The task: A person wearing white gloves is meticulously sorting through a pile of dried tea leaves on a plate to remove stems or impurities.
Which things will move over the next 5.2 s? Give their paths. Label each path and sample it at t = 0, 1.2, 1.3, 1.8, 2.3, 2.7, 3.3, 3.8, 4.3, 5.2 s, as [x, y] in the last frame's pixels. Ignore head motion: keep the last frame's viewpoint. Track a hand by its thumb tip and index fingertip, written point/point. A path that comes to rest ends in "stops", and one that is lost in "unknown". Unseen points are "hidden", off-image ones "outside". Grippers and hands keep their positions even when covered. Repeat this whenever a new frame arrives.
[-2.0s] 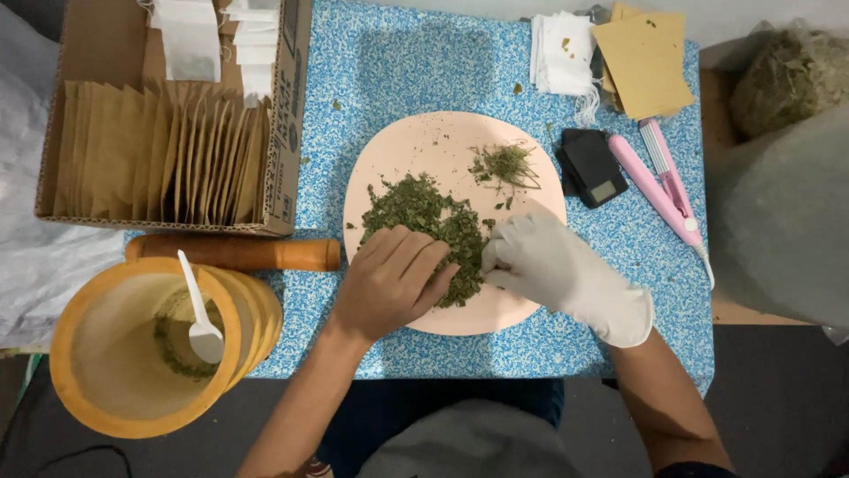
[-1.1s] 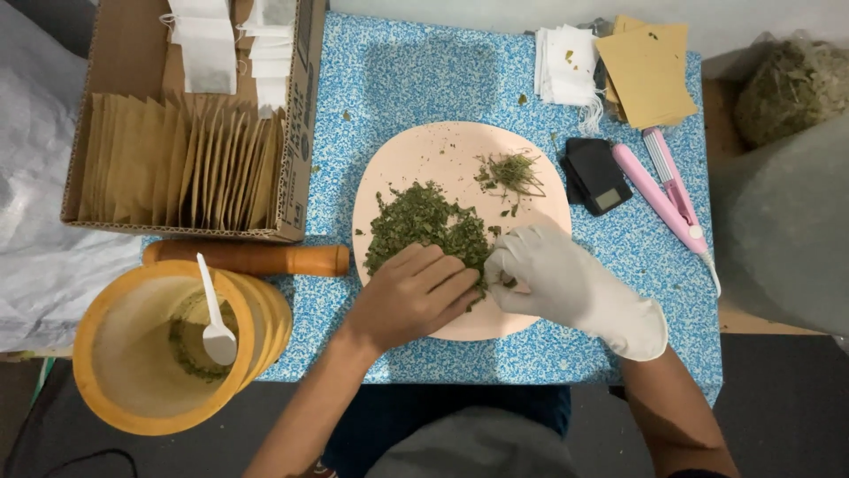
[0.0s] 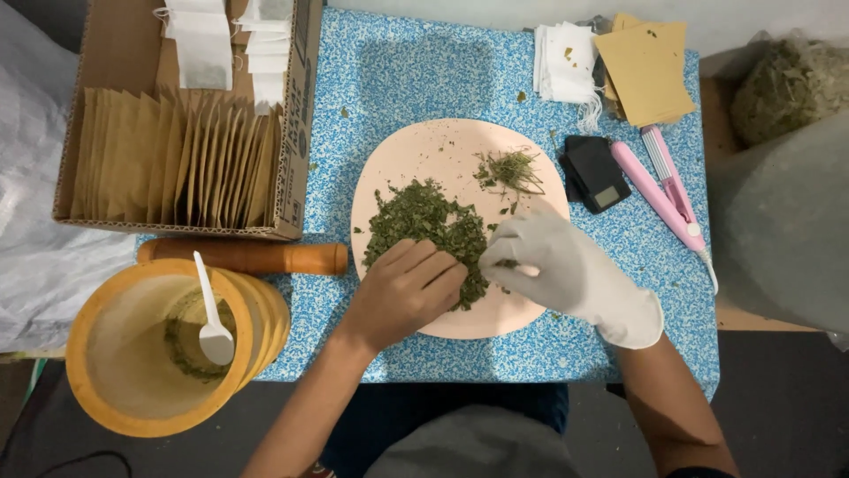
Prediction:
thin tea stem: hidden hidden hidden hidden [473, 268] hidden hidden hidden [474, 271] [491, 239]
right hand: [475, 270]/[487, 266] [489, 261]/[490, 258] [491, 266]/[496, 265] [487, 269]/[488, 262] [477, 269]/[481, 266] [486, 261]/[486, 258] [483, 268]/[503, 260] [480, 277]/[499, 264] [474, 277]/[490, 257] [484, 245]/[488, 240]

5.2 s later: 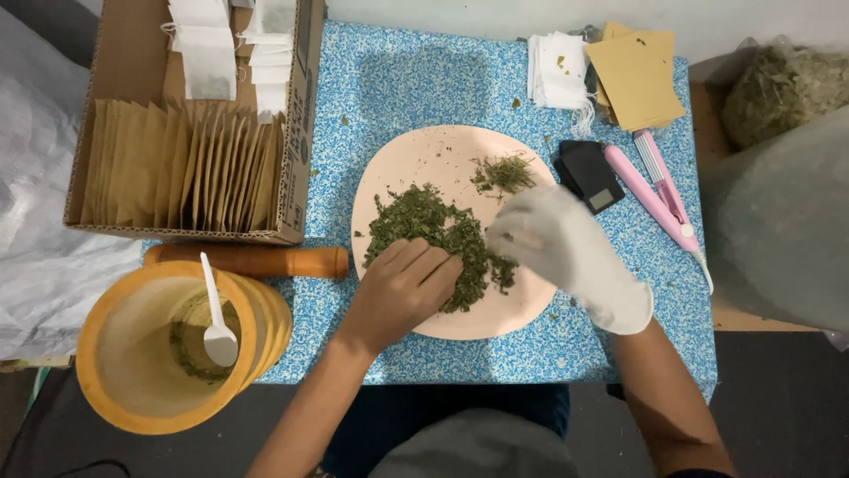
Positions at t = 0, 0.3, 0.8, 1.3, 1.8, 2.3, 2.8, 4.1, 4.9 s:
pile of dried green tea leaves: [430, 235] [430, 235] [430, 235] [419, 253] [420, 244] stops
thin tea stem: [488, 243] [523, 181] hidden hidden hidden hidden hidden hidden hidden
thin tea stem: hidden hidden hidden hidden hidden [456, 255] [449, 258] [475, 252] [460, 273]
left hand: [461, 269]/[453, 271] [458, 262]/[453, 265] [408, 251]/[427, 236] [409, 261]/[416, 253] [419, 264]/[427, 261] [454, 259]/[451, 262] [445, 262]/[445, 261] [436, 261]/[438, 261] [444, 269]/[460, 271]
right hand: [481, 249]/[486, 244] [525, 183]/[536, 179] [510, 187]/[509, 182] [460, 261]/[466, 250] [462, 258]/[470, 249] [461, 255]/[467, 251] [456, 259]/[454, 255] [475, 243]/[469, 242] [458, 278]/[450, 277]

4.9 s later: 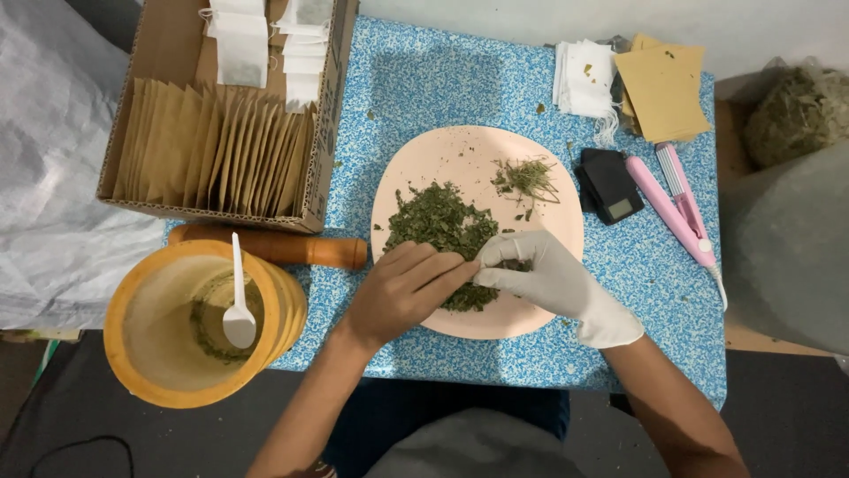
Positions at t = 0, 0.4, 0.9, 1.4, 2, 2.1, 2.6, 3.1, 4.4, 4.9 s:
pile of dried green tea leaves: [443, 234] [443, 234] [443, 234] [443, 234] [450, 259] [445, 261] [449, 251] stops
left hand: [461, 267]/[477, 270] [463, 273]/[470, 273] [462, 272]/[467, 272] [463, 272]/[466, 265] [397, 224]/[415, 209] [396, 223]/[415, 207] [424, 243]/[436, 237] [448, 248]/[452, 249] [454, 251]/[452, 238] [446, 246]/[451, 245]
right hand: [473, 276]/[465, 275] [470, 277]/[465, 276] [460, 290]/[459, 260] [511, 195]/[512, 194] [462, 229]/[456, 221] [451, 238]/[439, 229] [447, 236]/[447, 233] [452, 247]/[449, 241] [450, 234]/[444, 225] [460, 223]/[452, 221]

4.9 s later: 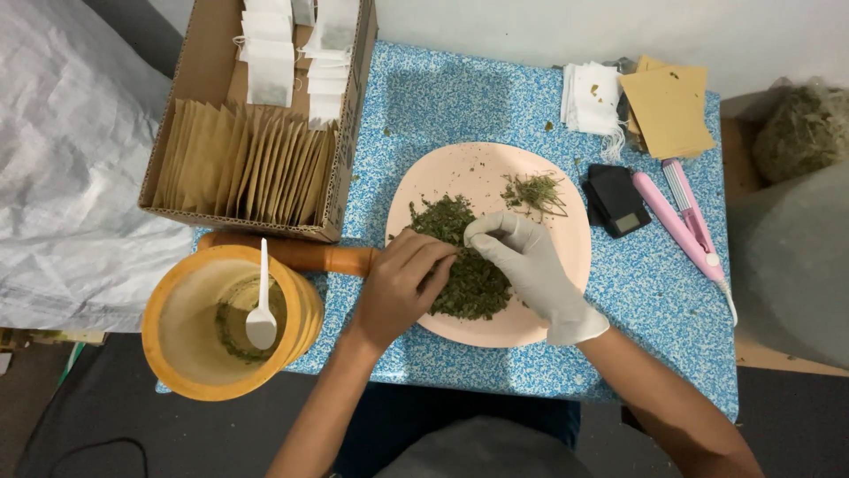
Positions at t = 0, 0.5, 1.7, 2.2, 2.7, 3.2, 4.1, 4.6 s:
pile of dried green tea leaves: [460, 259] [460, 259] [460, 259] [460, 259] [447, 267] [447, 278] [455, 270] [455, 270]
thin tea stem: [463, 247] [455, 252] [548, 177] hidden hidden hidden hidden hidden
left hand: [456, 255]/[461, 255] [454, 252]/[454, 257] [461, 263]/[456, 267] [435, 265]/[450, 254] [409, 281]/[406, 283] [405, 276]/[402, 280] [418, 271]/[431, 283] [452, 294]/[458, 304]
right hand: [470, 234]/[463, 233] [460, 254]/[453, 245] [552, 182]/[543, 175] [544, 250]/[536, 238] [439, 258]/[438, 250] [419, 254]/[415, 245] [469, 270]/[461, 263] [467, 274]/[464, 263]

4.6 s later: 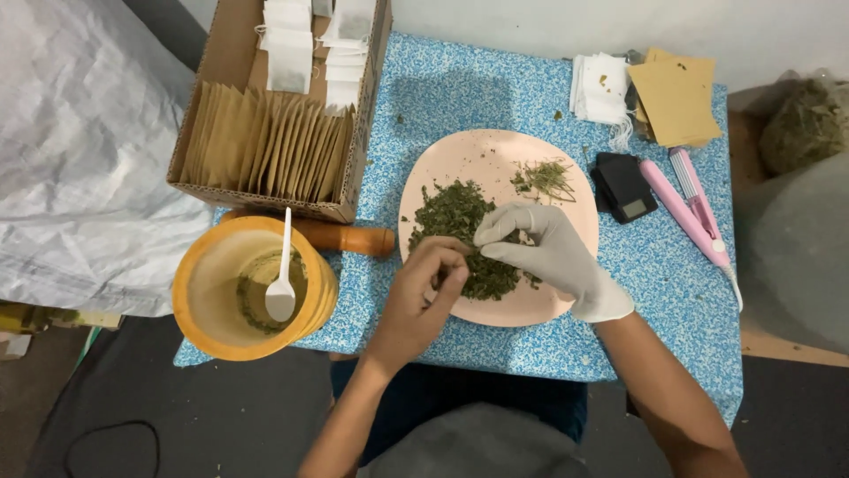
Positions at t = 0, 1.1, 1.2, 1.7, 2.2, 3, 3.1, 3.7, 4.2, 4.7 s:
thin tea stem: [475, 248] [468, 257] [468, 256] [469, 256] [470, 255] [482, 265] [482, 272] [543, 180] hidden hidden
left hand: [464, 267]/[470, 279] [459, 256]/[466, 268] [458, 254]/[465, 266] [461, 257]/[469, 269] [469, 252]/[473, 263] [480, 266]/[487, 266] [480, 272]/[486, 273] [447, 253]/[450, 254] [416, 242]/[429, 234] [406, 242]/[424, 235]
right hand: [478, 253]/[475, 243] [480, 255]/[476, 250] [482, 256]/[478, 251] [487, 248]/[477, 229] [469, 259]/[473, 254] [484, 271]/[483, 267] [487, 278]/[483, 273] [537, 188]/[533, 185] [567, 176]/[562, 180] [532, 198]/[530, 208]

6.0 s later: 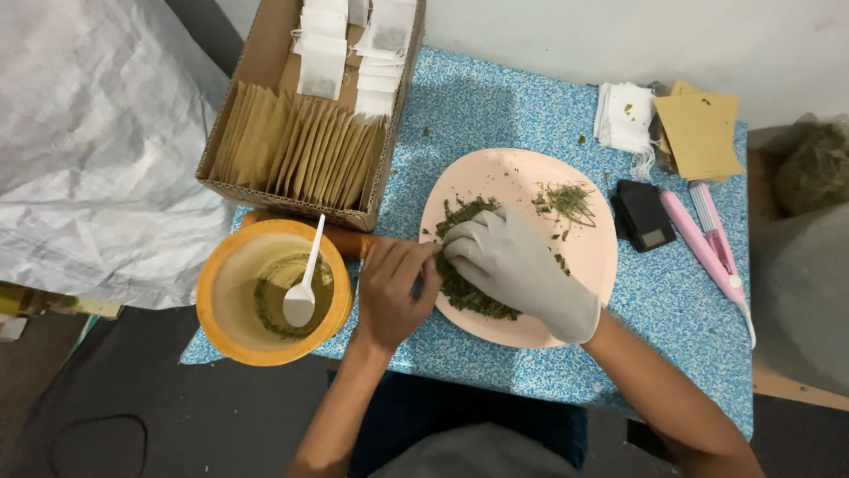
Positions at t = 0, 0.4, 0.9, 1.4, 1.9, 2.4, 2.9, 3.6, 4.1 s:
pile of dried green tea leaves: [474, 263] [493, 257] [493, 257] [493, 257] [493, 257] [498, 256] [497, 257] [488, 254] [483, 251]
left hand: [427, 254]/[445, 248] [455, 261]/[459, 260] [453, 259]/[454, 256] [452, 261]/[454, 260] [455, 265]/[456, 259] [491, 304]/[489, 279] [484, 299]/[482, 280] [475, 279]/[483, 273] [477, 280]/[484, 285]
right hand: [449, 257]/[450, 254] [465, 260]/[466, 259] [584, 186]/[587, 193] [588, 187]/[584, 189] [532, 233]/[528, 235] [540, 267]/[527, 262] [527, 271]/[519, 264] [494, 280]/[495, 275] [486, 288]/[487, 283]

